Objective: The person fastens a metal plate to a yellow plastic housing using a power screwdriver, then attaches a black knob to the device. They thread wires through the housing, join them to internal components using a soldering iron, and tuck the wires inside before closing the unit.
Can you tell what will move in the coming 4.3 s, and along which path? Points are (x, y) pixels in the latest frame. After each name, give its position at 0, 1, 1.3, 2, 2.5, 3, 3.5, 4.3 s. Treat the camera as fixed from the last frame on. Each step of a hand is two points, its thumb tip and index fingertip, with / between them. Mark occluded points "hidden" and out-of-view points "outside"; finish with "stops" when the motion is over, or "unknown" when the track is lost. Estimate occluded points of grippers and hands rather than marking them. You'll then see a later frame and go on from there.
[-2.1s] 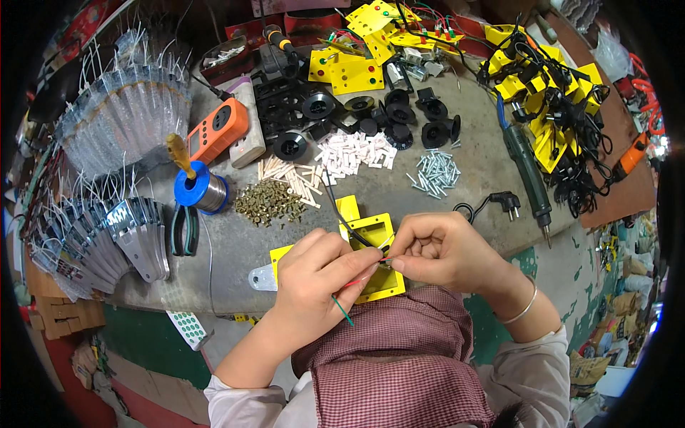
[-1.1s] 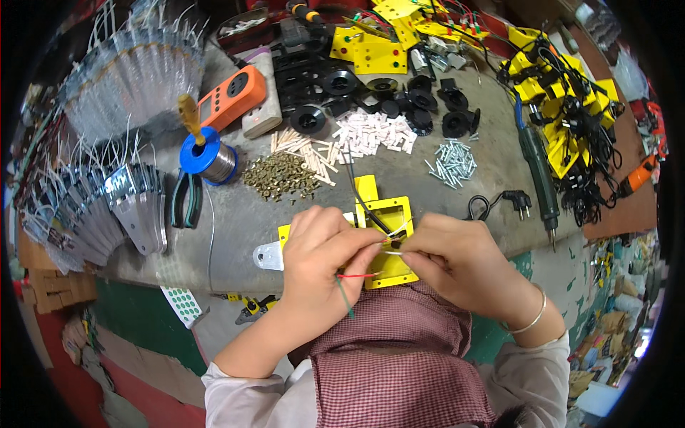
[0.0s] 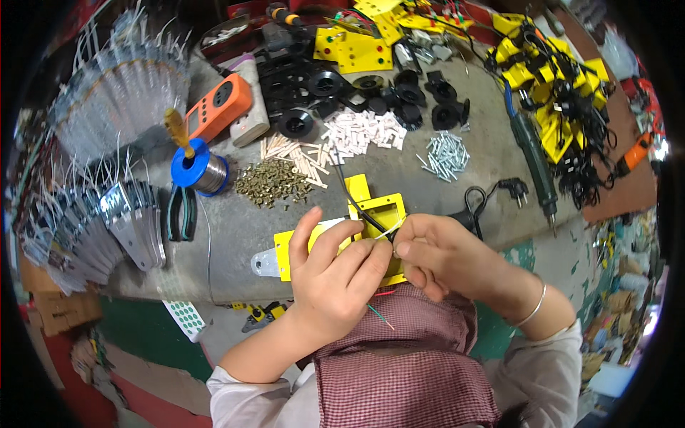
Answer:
yellow cover plate with indicator lights: (286, 253) (283, 255) (282, 253) (299, 255) (307, 262) stops
left hand: (377, 264)/(386, 248) (381, 266)/(383, 257) (382, 263)/(385, 255) (325, 290)/(323, 246) (346, 225)/(348, 221) (360, 218)/(358, 212) (364, 227)/(362, 216) (372, 232)/(374, 222)
right hand: (398, 249)/(399, 256) (402, 261)/(405, 267) (400, 273)/(406, 278) (424, 257)/(429, 254) (402, 236)/(401, 224) (408, 225)/(394, 216) (402, 221)/(400, 211) (393, 236)/(398, 235)

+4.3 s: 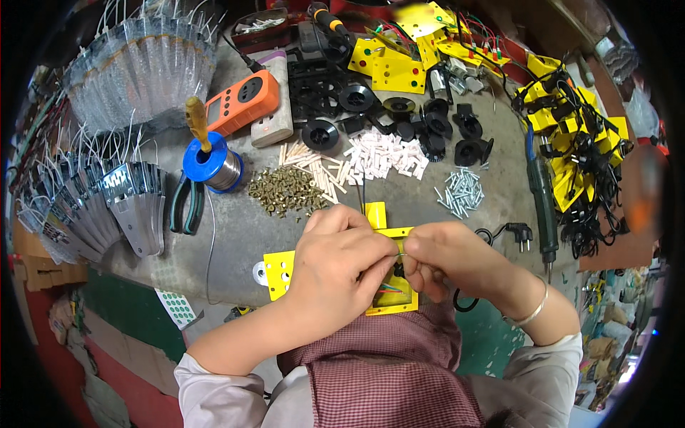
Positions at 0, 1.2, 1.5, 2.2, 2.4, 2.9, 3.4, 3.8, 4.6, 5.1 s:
small white insulating sleeve: hidden (341, 202) (334, 204) (346, 200) (351, 198) (360, 211) (382, 226) (399, 235) (434, 248) hidden
black power cord with wire leads: (467, 297) (472, 281) (469, 287) (469, 294) (474, 293) (473, 294) (470, 294) (470, 293) (467, 292) (463, 294)
left hand: (385, 258)/(389, 250) (335, 190)/(340, 183) (342, 186)/(346, 177) (363, 235)/(382, 210) (366, 205)/(368, 191) (372, 219)/(375, 206) (390, 237)/(388, 228) (395, 245)/(397, 232) (396, 275)/(393, 256) (383, 249)/(380, 240)
right hand: (405, 266)/(409, 265) (392, 204)/(397, 211) (406, 211)/(405, 212) (392, 223)/(389, 233) (397, 221)/(390, 225) (395, 229)/(390, 231) (407, 241)/(411, 231) (413, 250)/(418, 236) (428, 227)/(425, 224) (407, 239)/(403, 235)

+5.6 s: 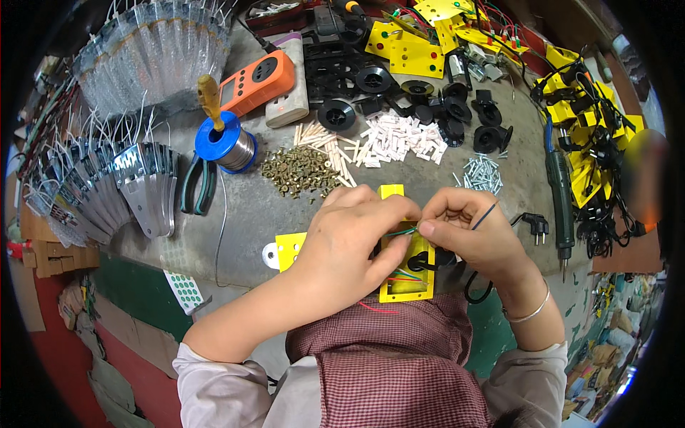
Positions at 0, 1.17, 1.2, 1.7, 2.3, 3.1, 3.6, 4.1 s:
small white insulating sleeve: hidden (455, 254) (455, 254) (440, 232) (421, 205) stops
black power cord with wire leads: (478, 287) (476, 280) (476, 281) (476, 284) (489, 264) (475, 301) (466, 313) (472, 309)
left hand: (396, 239)/(403, 224) (403, 240)/(404, 231) (403, 240)/(405, 232) (399, 241)/(401, 231) (378, 317)/(386, 296) (390, 228)/(393, 216) (405, 243)/(401, 232) (409, 245)/(407, 232)
right hand: (420, 228)/(420, 228) (424, 238)/(424, 226) (424, 241)/(424, 230) (424, 236)/(430, 228) (486, 199)/(491, 196) (432, 237)/(420, 221) (426, 242)/(423, 229) (433, 240)/(442, 232)

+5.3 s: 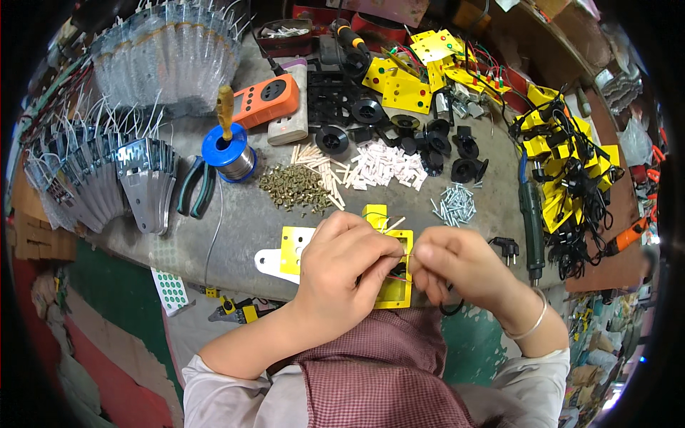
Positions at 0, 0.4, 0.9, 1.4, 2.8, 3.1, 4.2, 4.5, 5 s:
orange and black soldering iron: (353, 40) (353, 40) (353, 40) (353, 40) (447, 134) (439, 139) (436, 142) (440, 142) (475, 125)
strand of solder wire: (214, 241) (214, 241) (214, 241) (230, 236) (225, 217) (224, 210) (224, 215) (226, 216) (218, 215)
black power cord with wire leads: (452, 306) (452, 305) (463, 275) stops
left hand: (390, 259)/(393, 250) (387, 258)/(394, 249) (356, 272)/(358, 257) (261, 313)/(258, 306) (347, 201)/(359, 191) (350, 203)/(356, 196) (357, 206)/(366, 198) (359, 208)/(369, 200) (324, 204)/(340, 189)
right hand: (412, 264)/(411, 261) (412, 275)/(412, 268) (473, 229)/(468, 253) (452, 192)/(457, 205) (448, 87)/(451, 107) (438, 94)/(441, 113) (435, 99)/(441, 110) (439, 98)/(444, 109) (489, 75)/(486, 85)

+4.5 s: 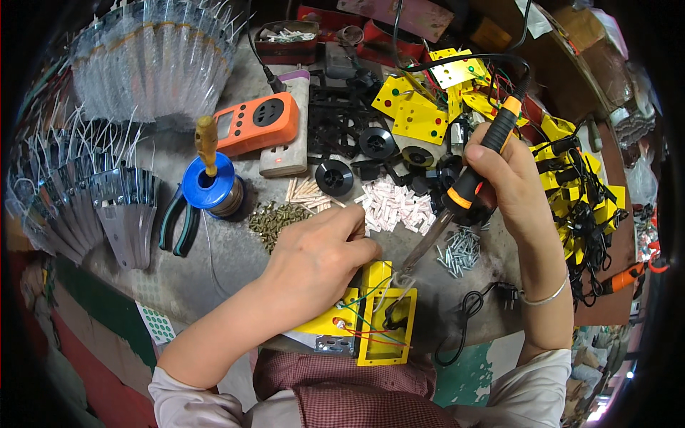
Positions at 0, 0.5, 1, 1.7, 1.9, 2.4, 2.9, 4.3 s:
orange and black soldering iron: (459, 198) (509, 200) (544, 229) (517, 259) (520, 256) (519, 251) (529, 256) (522, 377)
strand of solder wire: (212, 263) (201, 273) (208, 273) (175, 332) (174, 332) (171, 326) (171, 338) (231, 323)
left hand: (361, 259)/(372, 252) (323, 262)/(342, 250) (321, 275)/(341, 265) (335, 294)/(352, 287) (337, 291)/(354, 283) (336, 287)/(351, 282) (327, 301)/(339, 297) (374, 336)/(386, 334)
right hand: (466, 146)/(468, 156) (530, 130)/(521, 138) (558, 155)/(544, 171) (538, 178)/(524, 196) (542, 175)/(529, 195) (538, 176)/(524, 191) (548, 180)/(534, 195) (554, 274)/(544, 275)

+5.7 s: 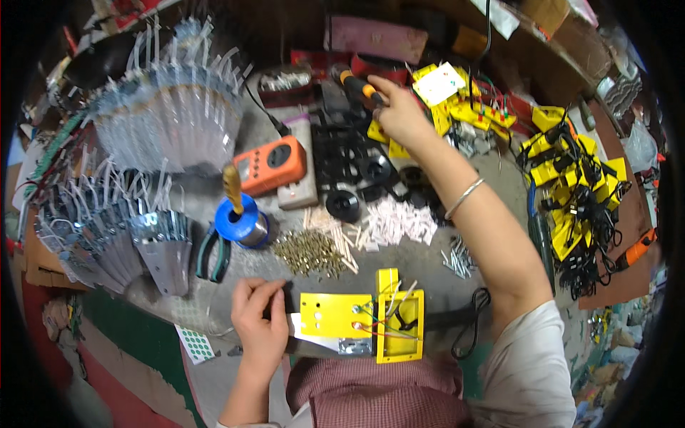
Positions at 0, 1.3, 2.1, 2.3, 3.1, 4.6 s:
orange and black soldering iron: (367, 91) (339, 94) stops
left hand: (277, 296)/(278, 286) (388, 314)/(388, 306) (387, 322)/(384, 314) (391, 325)/(385, 317) (397, 325)/(389, 316) (390, 332)/(406, 293)
right hand: (376, 108)/(367, 84) (418, 309)/(416, 308) (408, 311)/(408, 312) (411, 310)/(411, 309) (412, 308)/(415, 308) (407, 329)/(408, 319)

